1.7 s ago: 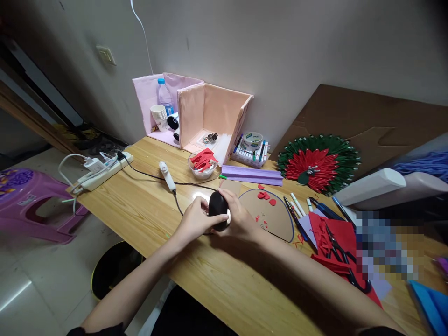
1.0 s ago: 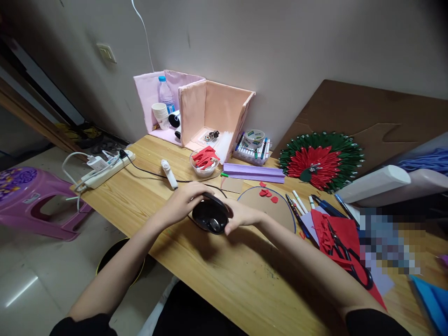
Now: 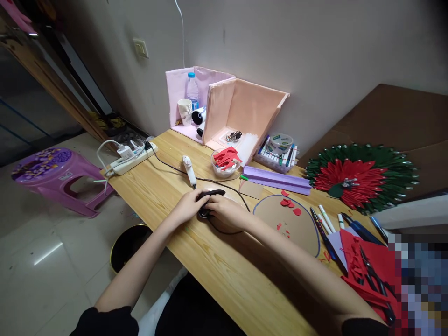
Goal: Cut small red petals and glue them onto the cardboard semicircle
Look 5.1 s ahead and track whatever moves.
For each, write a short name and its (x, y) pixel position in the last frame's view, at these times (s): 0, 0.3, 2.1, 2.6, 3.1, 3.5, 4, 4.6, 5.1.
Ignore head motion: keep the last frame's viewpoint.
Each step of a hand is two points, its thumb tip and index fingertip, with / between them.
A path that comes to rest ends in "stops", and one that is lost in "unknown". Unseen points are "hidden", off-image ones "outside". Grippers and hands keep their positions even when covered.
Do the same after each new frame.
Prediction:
black earbud case: (206, 204) (213, 207) hidden (222, 130) stops
folded red paper strip: hidden hidden (345, 278) (345, 278) hidden hidden hidden (348, 268) (397, 249)
right hand: (209, 212)/(201, 211) (228, 216)/(229, 218) unknown

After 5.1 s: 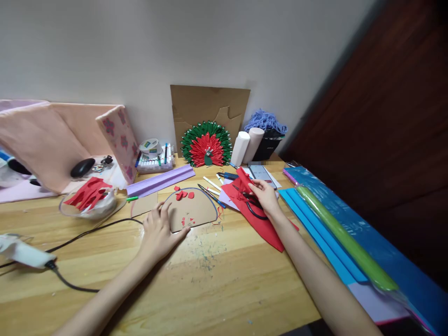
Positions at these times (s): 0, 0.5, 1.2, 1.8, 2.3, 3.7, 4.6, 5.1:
white hot glue gun: (21, 251) (21, 251) (21, 251) outside outside outside stops
cardboard semicircle: (190, 209) (186, 216) (175, 227) (175, 236) stops
small red paper petal: (191, 195) (191, 195) (191, 195) (191, 195) (191, 195) (191, 195) (179, 214) (187, 195)
left hand: (185, 226)/(172, 202) (181, 236)/(165, 210) (168, 250)/(154, 220) (61, 264)/(17, 276) outside (169, 212)/(170, 207) (169, 193)/(172, 193) (183, 199)/(184, 198)
right hand: (249, 184)/(250, 181) (217, 229)/(215, 210) (215, 221)/(213, 219) (181, 221)/(180, 224) (84, 282)/(79, 276) (209, 225)/(207, 221) (181, 217)/(175, 216) (184, 196)/(187, 193)

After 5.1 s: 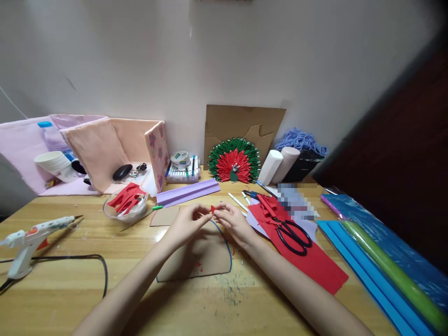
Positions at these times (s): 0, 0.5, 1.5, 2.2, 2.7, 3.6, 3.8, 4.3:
small red paper petal: (213, 210) (214, 208) (217, 218) (218, 217) (219, 217) (222, 216) (222, 217) (221, 220)
left hand: (213, 216)/(213, 214) (212, 211)/(210, 215) (215, 215)/(216, 220) (219, 222)/(221, 213) (219, 222)/(221, 213) (219, 223)/(222, 217) (219, 224)/(221, 219) (217, 227)/(222, 221)
right hand: (214, 213)/(216, 209) (216, 214)/(218, 206) (221, 221)/(218, 217) (222, 223)/(220, 214) (222, 224)/(222, 216) (226, 222)/(223, 216) (226, 223)/(224, 218) (225, 225)/(223, 220)

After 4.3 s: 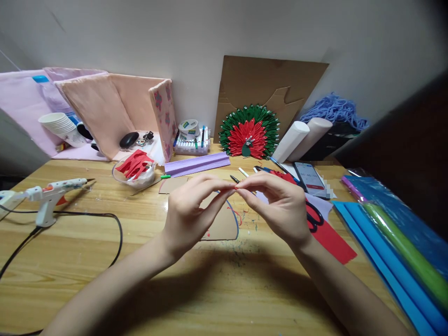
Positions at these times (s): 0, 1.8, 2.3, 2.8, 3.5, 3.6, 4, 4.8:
small red paper petal: (234, 189) (234, 184) (236, 176) (251, 173) (259, 176) (259, 176) (261, 176) (268, 171)
right hand: (240, 193)/(238, 188) (245, 184)/(243, 183) (249, 177)/(245, 176) (262, 175)/(262, 170) (266, 181)/(268, 173) (266, 180)/(270, 173) (266, 181)/(272, 174) (277, 185)/(285, 181)

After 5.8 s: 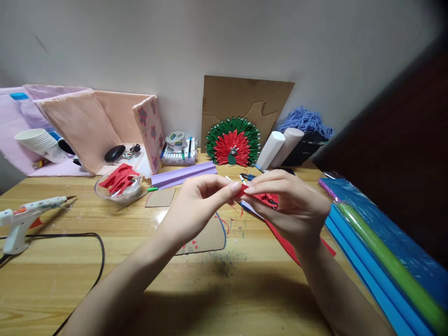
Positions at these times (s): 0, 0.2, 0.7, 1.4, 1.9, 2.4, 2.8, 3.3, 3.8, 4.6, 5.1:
small red paper petal: (242, 189) (242, 189) (241, 186) (243, 185) (241, 188) (243, 182) (245, 184) (249, 189) (252, 188) (250, 192) (242, 191)
left hand: (244, 188)/(245, 196) (243, 184)/(242, 194) (242, 187)/(244, 183) (243, 190)/(245, 180) (244, 194)/(248, 183) (241, 193)/(252, 186) (242, 196)/(253, 188) (248, 199)/(249, 195) (250, 201)/(255, 193) (247, 199)/(243, 192) (248, 197)/(244, 180)
right hand: (246, 198)/(246, 193) (248, 196)/(248, 192) (244, 196)/(244, 189) (248, 192)/(248, 187) (248, 191)/(248, 187) (250, 192)/(250, 187) (251, 192)/(253, 190) (252, 194)/(266, 186) (255, 194)/(268, 184) (254, 194)/(265, 182) (252, 193)/(262, 185)

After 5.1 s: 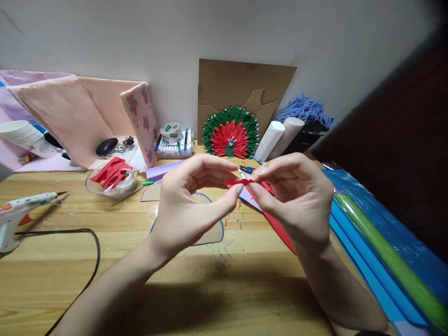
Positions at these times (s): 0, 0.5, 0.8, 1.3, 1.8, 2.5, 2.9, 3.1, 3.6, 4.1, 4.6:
small red paper petal: (239, 183) (237, 183) (236, 183) (240, 183) (234, 177) (235, 170) (233, 171) (231, 170) (228, 174) (227, 177) (227, 179)
left hand: (245, 189)/(241, 171) (237, 188)/(252, 179) (236, 191)/(249, 178) (240, 190)/(252, 179) (232, 185)/(243, 173) (226, 175)/(230, 170) (234, 174)/(228, 161) (224, 166)/(222, 156) (239, 181)/(240, 171) (234, 181)/(240, 176) (233, 183)/(239, 179)
right hand: (249, 185)/(260, 176) (248, 189)/(249, 181) (250, 189)/(248, 179) (251, 188)/(253, 179) (247, 183)/(244, 178) (244, 174)/(243, 171) (242, 175)/(242, 172) (244, 174)/(244, 172) (240, 179)/(239, 175) (240, 181)/(239, 177) (240, 183)/(242, 179)

